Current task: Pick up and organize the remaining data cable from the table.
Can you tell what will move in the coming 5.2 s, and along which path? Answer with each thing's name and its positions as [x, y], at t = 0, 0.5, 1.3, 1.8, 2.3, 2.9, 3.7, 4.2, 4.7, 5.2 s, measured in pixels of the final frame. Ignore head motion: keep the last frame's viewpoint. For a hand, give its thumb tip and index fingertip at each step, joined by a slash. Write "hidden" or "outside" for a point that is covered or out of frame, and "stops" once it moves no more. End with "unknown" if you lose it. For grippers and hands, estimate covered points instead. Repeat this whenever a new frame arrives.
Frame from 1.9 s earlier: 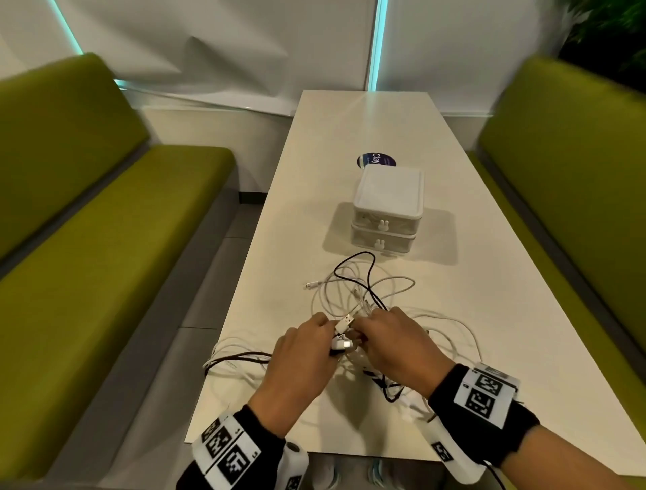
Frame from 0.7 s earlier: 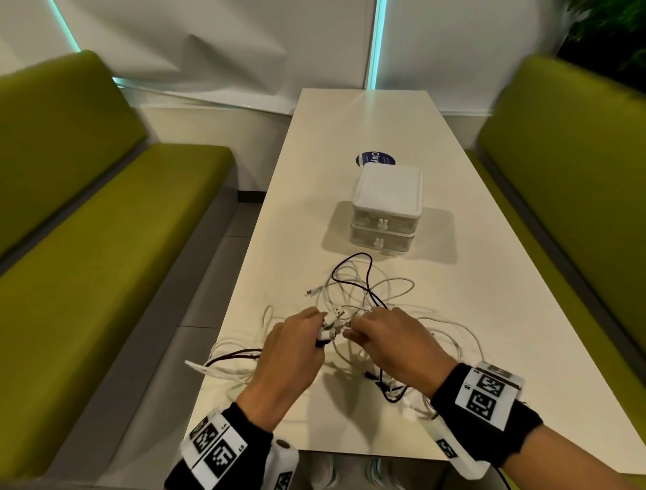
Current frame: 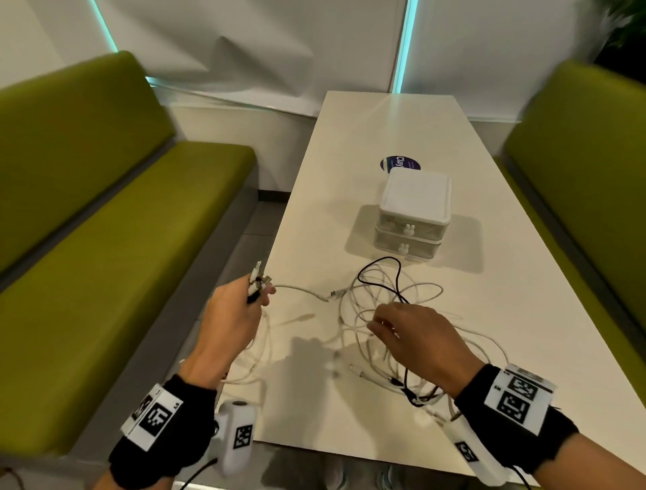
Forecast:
bundle of white and black data cables: [256, 287] [190, 310] [304, 291] [363, 309] [326, 283] [332, 298] [342, 310] [351, 341] [310, 302] [339, 327]
tangle of white data cables: [378, 313] [390, 311] [406, 313] [438, 330] [417, 323] stops
left hand: [259, 286]/[267, 305] [194, 312]/[195, 322] [320, 281]/[330, 306] [385, 298]/[386, 337] [345, 264]/[365, 288] [355, 288]/[359, 278] [368, 300]/[382, 324] [360, 348]/[347, 361] [322, 294]/[324, 286] [326, 333]/[342, 326]
right hand: [369, 323]/[377, 328] [343, 361]/[349, 354] [351, 310]/[353, 311] [383, 314]/[385, 299] [379, 320]/[382, 331] [363, 337]/[374, 353] [374, 335]/[379, 347] [371, 350]/[388, 359] [374, 338]/[389, 355] [372, 337]/[388, 355]

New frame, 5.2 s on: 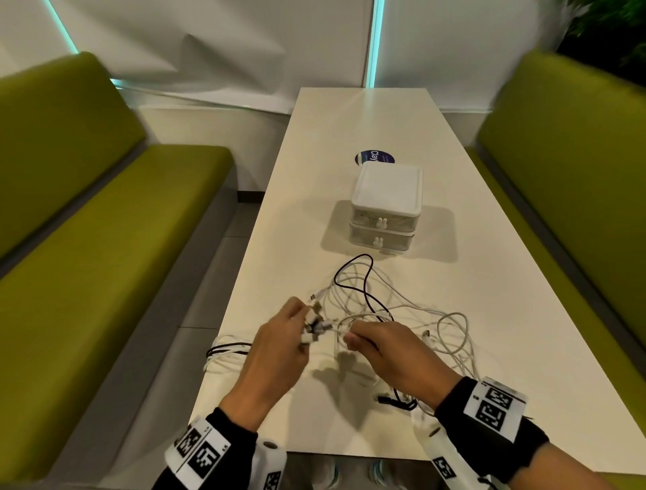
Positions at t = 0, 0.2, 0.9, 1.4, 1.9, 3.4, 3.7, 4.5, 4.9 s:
bundle of white and black data cables: [314, 325] [277, 302] [294, 305] [311, 307] [326, 313] [258, 274] [309, 300] [270, 284] [324, 321]
tangle of white data cables: [394, 317] [392, 316] [394, 312] [397, 313] [402, 312] [408, 312] [405, 313] [397, 314] [395, 315]
left hand: [301, 333]/[316, 325] [275, 304]/[284, 303] [289, 309]/[305, 318] [306, 307]/[322, 272] [314, 320]/[325, 322] [265, 272]/[266, 275] [310, 299]/[327, 283] [264, 291]/[275, 287] [312, 333]/[323, 337]
right hand: [346, 334]/[363, 351] [351, 326]/[361, 346] [349, 321]/[356, 343] [353, 321]/[370, 344] [346, 322]/[358, 342] [359, 318]/[367, 339] [356, 318]/[364, 338] [351, 326]/[361, 349] [344, 327]/[351, 348]

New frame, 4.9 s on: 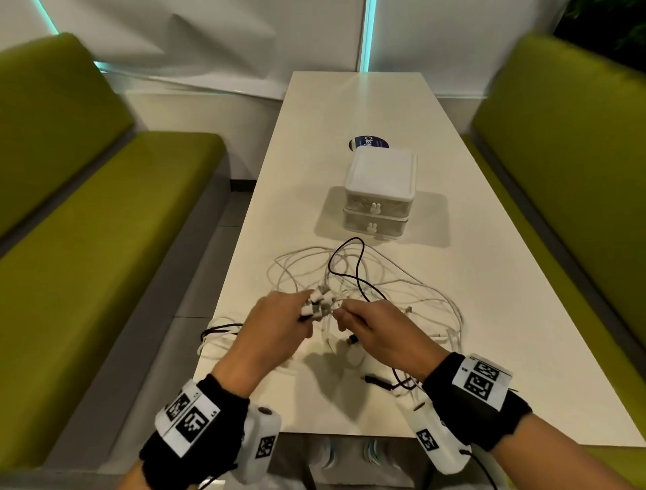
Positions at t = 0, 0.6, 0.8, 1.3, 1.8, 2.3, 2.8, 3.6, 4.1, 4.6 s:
bundle of white and black data cables: [318, 305] [212, 266] [167, 259] [128, 287] [195, 259] [318, 267] [312, 267] [286, 280] [288, 284] [299, 283]
left hand: [306, 317]/[316, 320] [223, 265]/[231, 285] [179, 253]/[193, 270] [132, 293]/[144, 282] [209, 245]/[228, 269] [329, 275]/[314, 281] [320, 272]/[305, 286] [325, 274]/[313, 290] [307, 268]/[333, 288] [334, 272]/[330, 272]
right hand: [337, 311]/[345, 331] [338, 302]/[349, 317] [330, 301]/[331, 298] [311, 314]/[311, 316] [319, 315]/[318, 320] [337, 309]/[334, 315] [340, 294]/[334, 267] [330, 316]/[316, 323] [311, 322]/[309, 315] [305, 316]/[302, 335]

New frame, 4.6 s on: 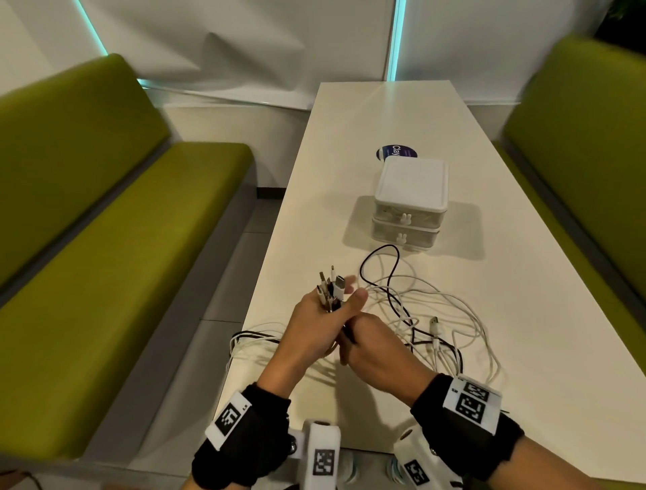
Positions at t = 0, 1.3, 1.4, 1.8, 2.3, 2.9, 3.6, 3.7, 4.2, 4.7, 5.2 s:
bundle of white and black data cables: [332, 294] [328, 290] [327, 290] [262, 263] [329, 284] [265, 269] [313, 294] [286, 277] [345, 318] [315, 298] [312, 296]
tangle of white data cables: [429, 313] [431, 317] [431, 318] [426, 305] [437, 311] [448, 317] [451, 329] [453, 330] [442, 326] [436, 326] [427, 330]
left hand: [369, 284]/[362, 284] [351, 273]/[378, 302] [346, 270]/[376, 295] [267, 236]/[294, 285] [355, 282]/[354, 307] [288, 258]/[291, 299] [313, 294]/[320, 309] [298, 275]/[304, 295] [342, 313]/[365, 287] [313, 302]/[318, 324] [315, 294]/[332, 277]
right hand: [337, 327]/[335, 346] [331, 319]/[329, 335] [328, 317]/[326, 328] [360, 315]/[380, 333] [351, 319]/[366, 332] [355, 316]/[359, 321] [362, 319]/[372, 331] [371, 311]/[384, 329] [347, 330]/[348, 337] [359, 318]/[375, 333] [358, 328]/[355, 337]

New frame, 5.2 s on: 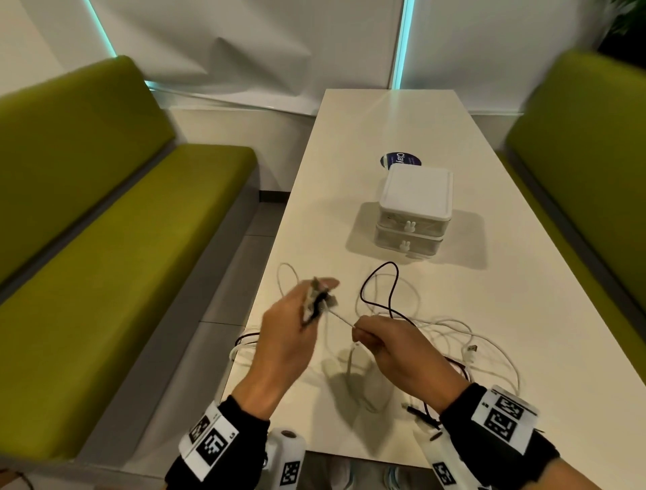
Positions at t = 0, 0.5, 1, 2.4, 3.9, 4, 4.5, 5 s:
bundle of white and black data cables: [316, 302] [294, 288] [312, 292] [289, 286] [297, 301] [314, 303] [323, 292] [241, 281]
tangle of white data cables: [429, 338] [393, 353] [396, 352] [384, 312] [380, 318] [374, 317] [370, 318] [414, 319]
left hand: [319, 300]/[337, 283] [298, 293]/[313, 310] [297, 302]/[318, 258] [288, 292]/[295, 300] [298, 301]/[300, 306] [305, 308]/[309, 311] [319, 301]/[336, 310] [244, 282]/[255, 284]
right hand: [360, 335]/[358, 344] [381, 322]/[382, 335] [381, 322]/[373, 330] [394, 305]/[403, 317] [400, 304]/[407, 314] [390, 310]/[399, 321] [388, 318]/[397, 325] [384, 326]/[384, 312]

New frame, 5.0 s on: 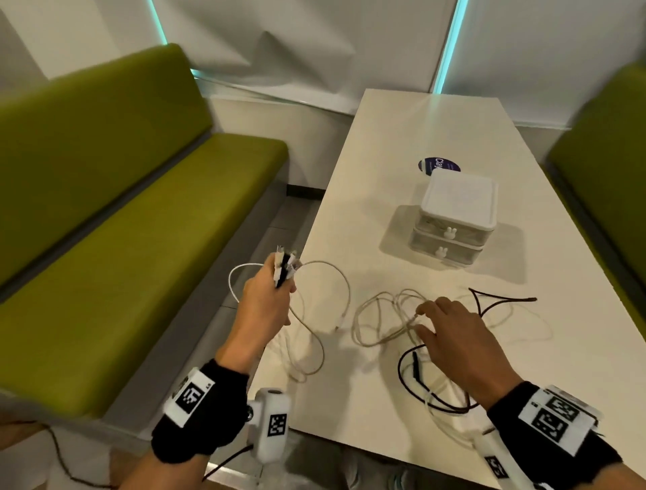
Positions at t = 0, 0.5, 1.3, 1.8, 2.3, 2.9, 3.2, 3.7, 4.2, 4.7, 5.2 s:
bundle of white and black data cables: [284, 269] [218, 268] [370, 303] [404, 301] [388, 293] [384, 304] [377, 300] [348, 284] [391, 310] [315, 267] [388, 324]
black data cable: [416, 352] [416, 352] [488, 340] [455, 352] [483, 330] [486, 329] [493, 329] [499, 337] [510, 331] [423, 307] [488, 327]
left hand: [286, 270]/[296, 273] [221, 274]/[220, 259] [384, 301]/[391, 338] [430, 307]/[411, 333] [414, 293]/[414, 318] [423, 310]/[404, 331] [410, 307]/[392, 329] [370, 268]/[395, 314] [411, 309]/[414, 311] [335, 256]/[354, 275] [386, 329]/[415, 321]
right hand: [417, 329]/[418, 315] [409, 349]/[417, 355] [415, 345]/[414, 334] [440, 311]/[428, 283] [401, 336]/[393, 334] [399, 329]/[393, 341] [389, 337]/[399, 358] [408, 340]/[426, 352] [408, 336]/[420, 342] [430, 320]/[443, 333] [401, 333]/[402, 331]

